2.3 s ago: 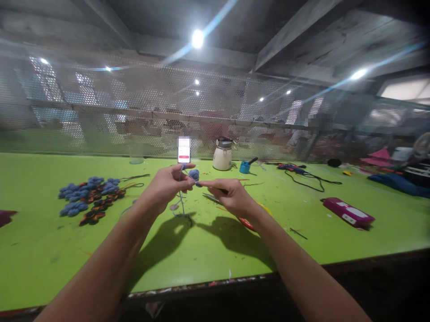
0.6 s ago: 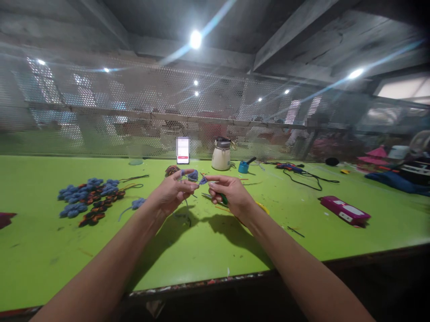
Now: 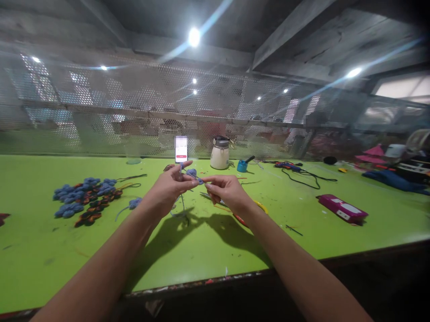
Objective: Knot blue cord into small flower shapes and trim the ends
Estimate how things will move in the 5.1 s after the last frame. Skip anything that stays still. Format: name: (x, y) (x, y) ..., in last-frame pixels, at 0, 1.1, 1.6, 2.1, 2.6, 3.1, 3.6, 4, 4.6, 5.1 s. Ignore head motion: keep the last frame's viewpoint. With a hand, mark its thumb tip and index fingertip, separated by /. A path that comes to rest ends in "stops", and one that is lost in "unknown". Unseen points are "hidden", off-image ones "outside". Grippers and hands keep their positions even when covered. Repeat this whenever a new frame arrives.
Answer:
small blue yarn flower piece: (200, 182) (198, 184) (200, 186) (200, 185) (198, 183) (196, 172) (195, 167) (193, 172) (196, 184) (197, 177)
green-handled crochet hook: (209, 186) (207, 187) (208, 187) (213, 192) (210, 191) (206, 173) (207, 172) (211, 184) (209, 196) (210, 188)
left hand: (199, 184)/(191, 162) (200, 186)/(187, 162) (202, 186)/(189, 161) (200, 189)/(197, 165) (197, 187)/(196, 168) (192, 175)/(190, 156) (195, 167)/(191, 148) (193, 172)/(189, 154) (199, 185)/(197, 161) (198, 176)/(193, 161)
right hand: (204, 186)/(197, 182) (202, 188)/(195, 181) (203, 188)/(198, 185) (204, 186)/(200, 182) (202, 185)/(198, 181) (199, 175)/(194, 170) (199, 169)/(193, 162) (198, 174)/(193, 169) (195, 185)/(195, 183) (201, 179)/(198, 176)

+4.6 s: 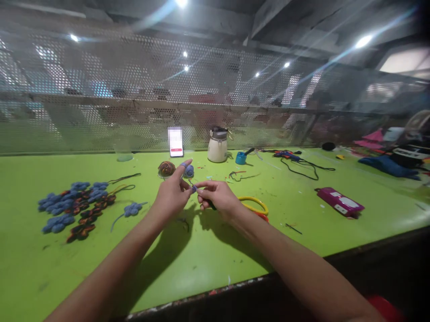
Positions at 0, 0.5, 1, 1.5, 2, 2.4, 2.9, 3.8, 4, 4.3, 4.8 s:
green-handled crochet hook: (208, 201) (209, 197) (212, 187) (215, 189) (209, 193) (213, 200) (216, 199) stops
left hand: (197, 191)/(193, 163) (195, 185)/(188, 163) (194, 190)/(187, 160) (192, 191)/(188, 161) (192, 189)/(191, 167) (194, 187)/(191, 169) stops
right hand: (192, 191)/(193, 188) (199, 188)/(195, 183) (207, 193)/(202, 186) (210, 193)/(203, 188) (207, 195)/(201, 191) (203, 191)/(198, 187) (203, 190)/(195, 176) stops

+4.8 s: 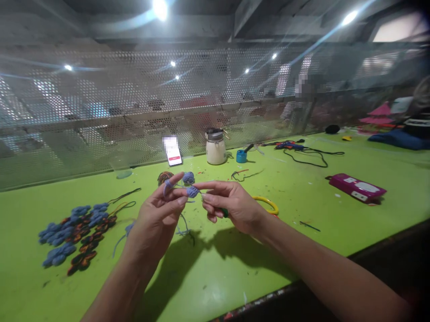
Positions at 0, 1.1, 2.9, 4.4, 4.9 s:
small blue yarn flower piece: (192, 191) (193, 201) (200, 203) (201, 199) (200, 203)
green-handled crochet hook: (218, 207) (208, 202) (209, 203) (216, 197) (215, 204)
left hand: (187, 197)/(182, 175) (198, 193)/(197, 183) (206, 201)/(199, 190) (205, 204)/(198, 186) (201, 204)/(196, 189)
right hand: (202, 200)/(191, 186) (208, 207)/(192, 199) (206, 203)/(196, 195) (209, 205)/(200, 198) (207, 206)/(199, 201)

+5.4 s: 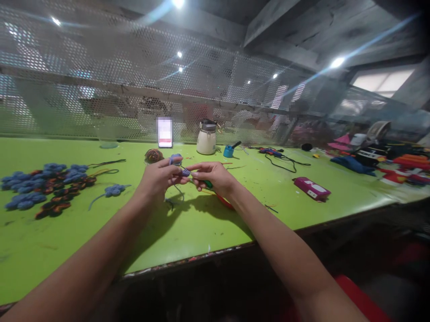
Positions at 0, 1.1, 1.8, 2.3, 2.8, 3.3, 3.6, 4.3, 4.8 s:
green-handled crochet hook: (204, 182) (204, 182) (200, 182) (199, 170) (196, 166) (199, 167) (203, 168) (199, 169) (200, 171)
left hand: (185, 171)/(184, 161) (193, 171)/(188, 155) (192, 170)/(187, 155) (191, 168)/(186, 154) (188, 167)/(183, 153) (188, 168)/(187, 153) (184, 168)/(186, 155) (183, 170)/(186, 159) (190, 172)/(193, 154)
right hand: (191, 176)/(185, 170) (190, 176)/(186, 170) (187, 173)/(186, 168) (191, 173)/(186, 163) (195, 171)/(190, 164) (203, 172)/(197, 168) (205, 172)/(199, 169) (203, 174)/(198, 169) (200, 175)/(192, 165)

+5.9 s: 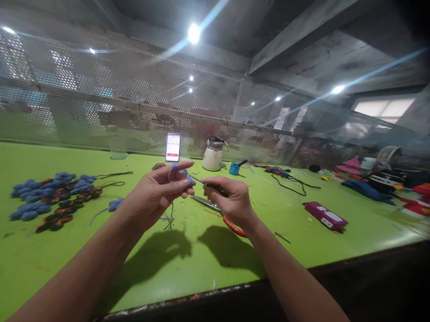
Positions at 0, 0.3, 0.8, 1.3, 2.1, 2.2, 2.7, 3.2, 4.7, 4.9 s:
small blue yarn flower piece: (191, 182) (191, 181) (191, 185) (199, 187) (202, 192) (201, 191) (201, 191) (199, 190) stops
green-handled crochet hook: (214, 187) (215, 188) (207, 186) (214, 196) (216, 197) (216, 198) (214, 201) (213, 200) stops
left hand: (192, 183)/(193, 164) (189, 182)/(192, 165) (192, 186)/(187, 182) (203, 191)/(195, 164) (203, 191)/(200, 174) (201, 191)/(199, 174) (199, 191)/(198, 173) (199, 193)/(199, 174) (198, 193)/(198, 181) (199, 193)/(198, 180)
right hand: (206, 191)/(201, 183) (209, 189)/(201, 183) (205, 190)/(202, 186) (206, 186)/(201, 185) (206, 190)/(209, 191) (206, 190)/(209, 191) (204, 189)/(207, 192) (203, 188)/(207, 192) (201, 186)/(202, 192) (201, 189)/(204, 193)

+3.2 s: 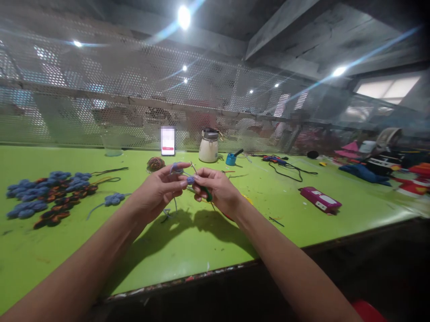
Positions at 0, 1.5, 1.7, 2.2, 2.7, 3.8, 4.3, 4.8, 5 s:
green-handled crochet hook: (204, 189) (204, 190) (202, 190) (202, 187) (204, 187) (195, 190) (203, 191) (202, 191) (200, 188)
right hand: (193, 178)/(199, 181) (193, 176)/(195, 182) (192, 179)/(196, 183) (195, 179)/(196, 181) (195, 178)/(195, 183) (187, 183)/(190, 187) stops

